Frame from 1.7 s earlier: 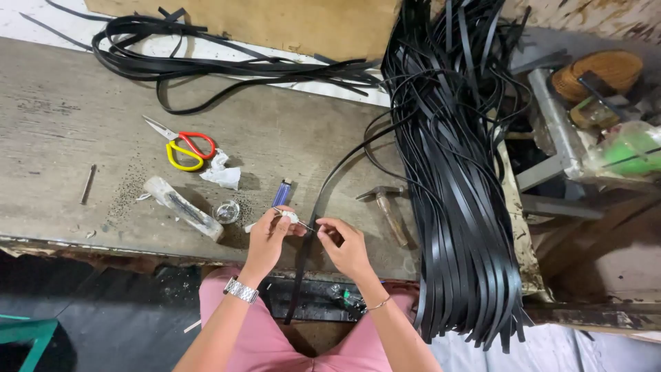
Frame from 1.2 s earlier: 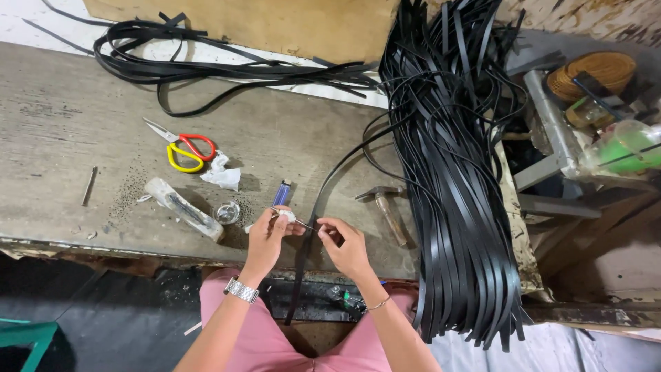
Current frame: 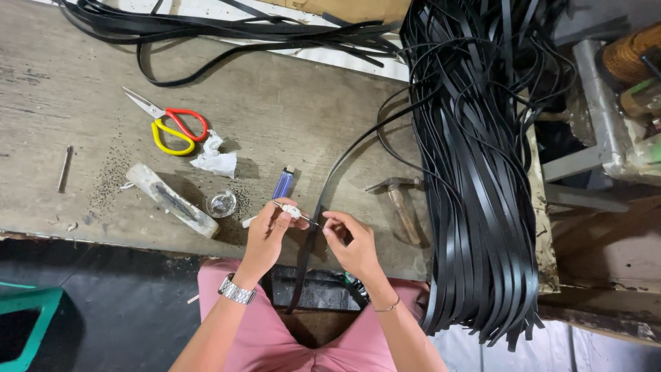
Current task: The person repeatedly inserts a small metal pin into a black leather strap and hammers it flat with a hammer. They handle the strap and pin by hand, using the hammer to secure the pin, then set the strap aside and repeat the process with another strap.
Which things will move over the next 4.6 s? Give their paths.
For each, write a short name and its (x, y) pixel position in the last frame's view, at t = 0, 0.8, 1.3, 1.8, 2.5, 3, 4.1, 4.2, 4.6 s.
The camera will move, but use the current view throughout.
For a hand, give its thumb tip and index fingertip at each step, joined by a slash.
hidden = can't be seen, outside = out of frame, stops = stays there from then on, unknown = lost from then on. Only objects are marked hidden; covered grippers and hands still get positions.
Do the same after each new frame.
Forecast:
black leather strap: (333, 173) (333, 173) (333, 173) (333, 173) (311, 167) (307, 178) (317, 185) (314, 185) (305, 179)
metal pin punch with white wrapping: (293, 212) (297, 218) (260, 264) (291, 299) (260, 282) (261, 289) (274, 297) (272, 295) (290, 280)
left hand: (285, 212)/(296, 207) (293, 219)/(301, 212) (256, 255)/(266, 265) (296, 291)/(293, 310) (257, 275)/(273, 283) (259, 280)/(275, 287) (270, 292)/(284, 297) (268, 289)/(284, 291) (294, 283)/(304, 289)
right hand: (327, 228)/(322, 217) (328, 233)/(328, 217) (370, 244)/(366, 234) (331, 261)/(330, 250) (268, 239)/(283, 193) (305, 289)/(297, 283) (263, 258)/(266, 221) (300, 263)/(263, 238) (328, 286)/(325, 273)

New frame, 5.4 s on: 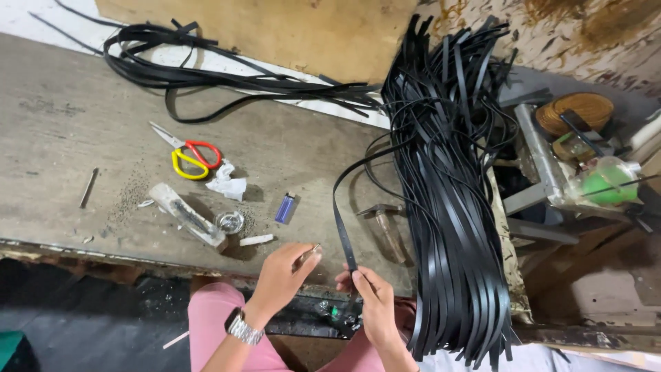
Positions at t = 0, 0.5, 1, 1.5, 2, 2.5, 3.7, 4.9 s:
black leather strap: (336, 186) (357, 182) (356, 202) (324, 194) (267, 179) (257, 130) hidden hidden
metal pin punch with white wrapping: (314, 252) (337, 240) (333, 235) (329, 230) stops
left hand: (318, 256)/(317, 250) (334, 245)/(340, 235) (341, 197)/(362, 206) (334, 206)/(326, 208) (264, 141)/(262, 142) (211, 75)/(208, 53) (396, 257)/(401, 260) (395, 280)/(399, 282)
right hand: (355, 272)/(343, 268) (387, 276)/(371, 272) (395, 294)/(377, 293) (426, 293)/(414, 288) (462, 276)/(452, 270) (492, 208)/(486, 205) (455, 280)/(470, 267) (436, 270)/(434, 261)

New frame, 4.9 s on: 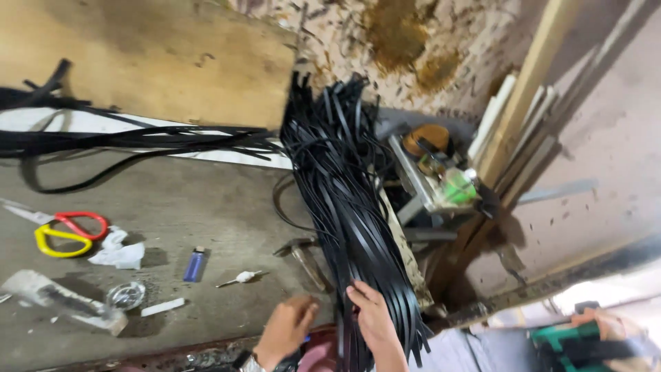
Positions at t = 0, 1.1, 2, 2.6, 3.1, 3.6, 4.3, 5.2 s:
black leather strap: (344, 284) (218, 223) (226, 223) (220, 234) (211, 244) (232, 227) (233, 218) (233, 210)
metal pin punch with white wrapping: (245, 277) (242, 279) (275, 323) (228, 356) (161, 358) (186, 317) (227, 275) (229, 273)
left hand: (315, 309)/(320, 310) (234, 331)/(242, 351) (246, 345)/(225, 323) (228, 368)/(222, 346) (156, 361)/(168, 346) (173, 318)/(187, 310) (223, 271)/(230, 271) (227, 268)/(234, 270)
right hand: (349, 289)/(347, 281) (239, 284)/(235, 274) (279, 314)/(268, 319) (233, 350)/(219, 345) (214, 318)/(205, 302) (238, 323)/(238, 294) (237, 316)/(237, 279) (235, 313)/(238, 276)

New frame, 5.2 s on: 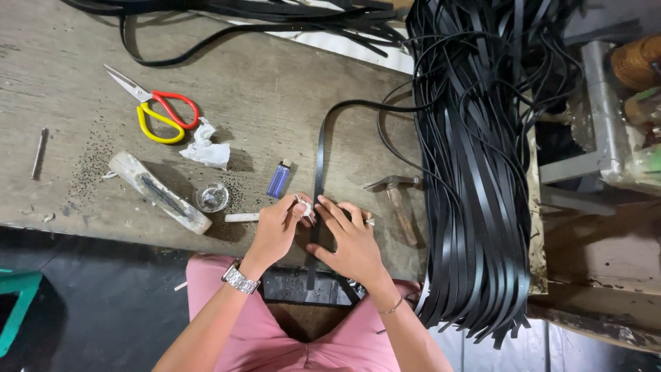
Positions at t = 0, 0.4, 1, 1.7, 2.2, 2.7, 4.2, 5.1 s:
metal pin punch with white wrapping: (306, 209) (309, 213) (316, 226) (320, 227) (321, 228) (321, 227) (312, 210) (316, 222)
hammer with wooden handle: (399, 205) (399, 205) (399, 205) (398, 208) (384, 232) (397, 200) (404, 193) (401, 199)
left hand: (305, 202)/(313, 203) (308, 208)/(316, 210) (318, 227)/(325, 224) (322, 227)/(326, 227) (323, 226)/(322, 232) (323, 228)/(328, 225) (308, 206)/(317, 209) (314, 218)/(324, 219)
right hand: (307, 247)/(317, 208) (306, 249)/(317, 210) (311, 249)/(321, 219) (390, 221)/(397, 222) (373, 254)/(380, 239) (393, 212)/(406, 197) (303, 255)/(319, 209) (400, 218)/(418, 207)

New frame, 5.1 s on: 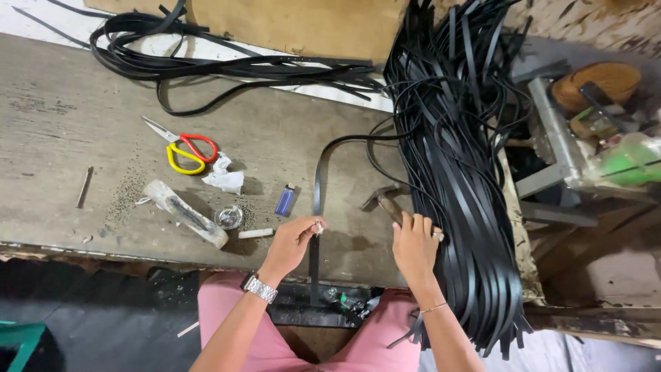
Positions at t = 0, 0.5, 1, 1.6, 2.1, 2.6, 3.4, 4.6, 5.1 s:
metal pin punch with white wrapping: (318, 227) (319, 227) (316, 227) (319, 226) (305, 214) (310, 213) (319, 220) stops
hammer with wooden handle: (391, 209) (351, 225) (342, 224) (384, 209) (384, 209) (384, 209) (385, 210) (362, 215) (387, 206)
left hand: (316, 223)/(324, 225) (317, 226)/(325, 225) (316, 224)/(324, 228) (320, 225)/(326, 223) (295, 208)/(307, 217) (305, 210)/(316, 212) (319, 219)/(324, 218) stops
right hand: (392, 226)/(407, 216) (356, 244)/(369, 259) (343, 246)/(359, 254) (365, 228)/(370, 213) (313, 249)/(317, 223) (311, 249)/(317, 223) (377, 224)/(385, 209) (358, 230)/(366, 224) (343, 230)/(343, 211)

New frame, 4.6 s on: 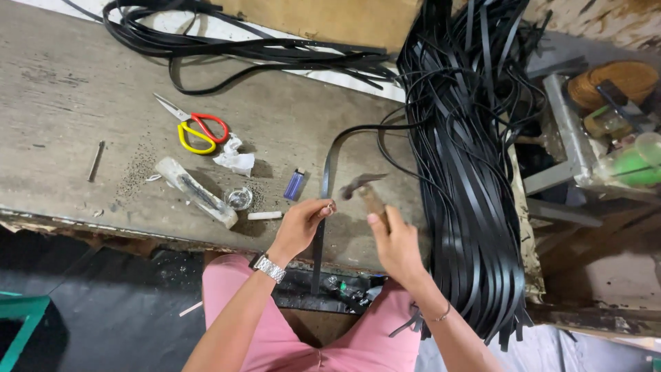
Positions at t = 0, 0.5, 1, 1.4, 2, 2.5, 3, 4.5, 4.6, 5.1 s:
metal pin punch with white wrapping: (330, 208) (328, 206) (309, 202) (317, 202) (320, 200) (327, 207) (326, 211) (331, 209) (330, 209) (320, 203)
hammer with wooden handle: (373, 205) (397, 197) (397, 197) (397, 197) (397, 197) (397, 197) (397, 197) (404, 199) stops
left hand: (331, 208)/(338, 205) (330, 205)/(335, 204) (303, 196)/(314, 199) (314, 199)/(322, 200) (319, 199)/(327, 200) (328, 209)/(330, 204) (331, 213)/(331, 205) (330, 212)/(333, 206) (330, 212)/(332, 206) (314, 196)/(322, 198)
right hand: (368, 219)/(376, 213) (352, 218)/(353, 200) (319, 239)/(323, 213) (319, 242)/(323, 215) (319, 244)/(324, 215) (346, 224)/(351, 208) (396, 212)/(407, 203) (385, 215)/(393, 200) (359, 218)/(364, 200) (317, 236)/(325, 210)

